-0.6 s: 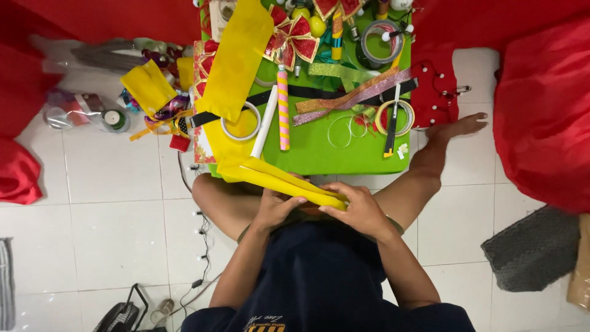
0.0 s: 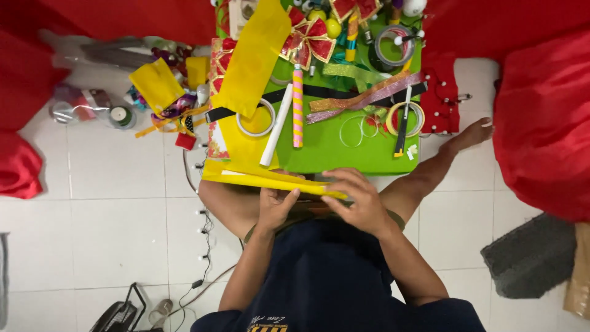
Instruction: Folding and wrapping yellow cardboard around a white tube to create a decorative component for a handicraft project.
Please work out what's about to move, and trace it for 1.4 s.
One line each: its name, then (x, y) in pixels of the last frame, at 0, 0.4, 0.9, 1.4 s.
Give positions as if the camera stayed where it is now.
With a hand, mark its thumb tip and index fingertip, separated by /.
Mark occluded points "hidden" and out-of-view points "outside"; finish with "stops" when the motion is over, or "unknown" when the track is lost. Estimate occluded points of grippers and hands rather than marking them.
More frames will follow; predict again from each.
yellow cardboard wrapped around a white tube: (275, 181) (282, 185) (300, 189) (301, 186)
left hand: (300, 191)/(291, 176) (306, 194)/(297, 184) (327, 205)/(321, 190) (290, 185)/(284, 166)
right hand: (322, 199)/(323, 189) (329, 198)/(327, 192) (334, 212)/(340, 190) (343, 206)/(346, 193)

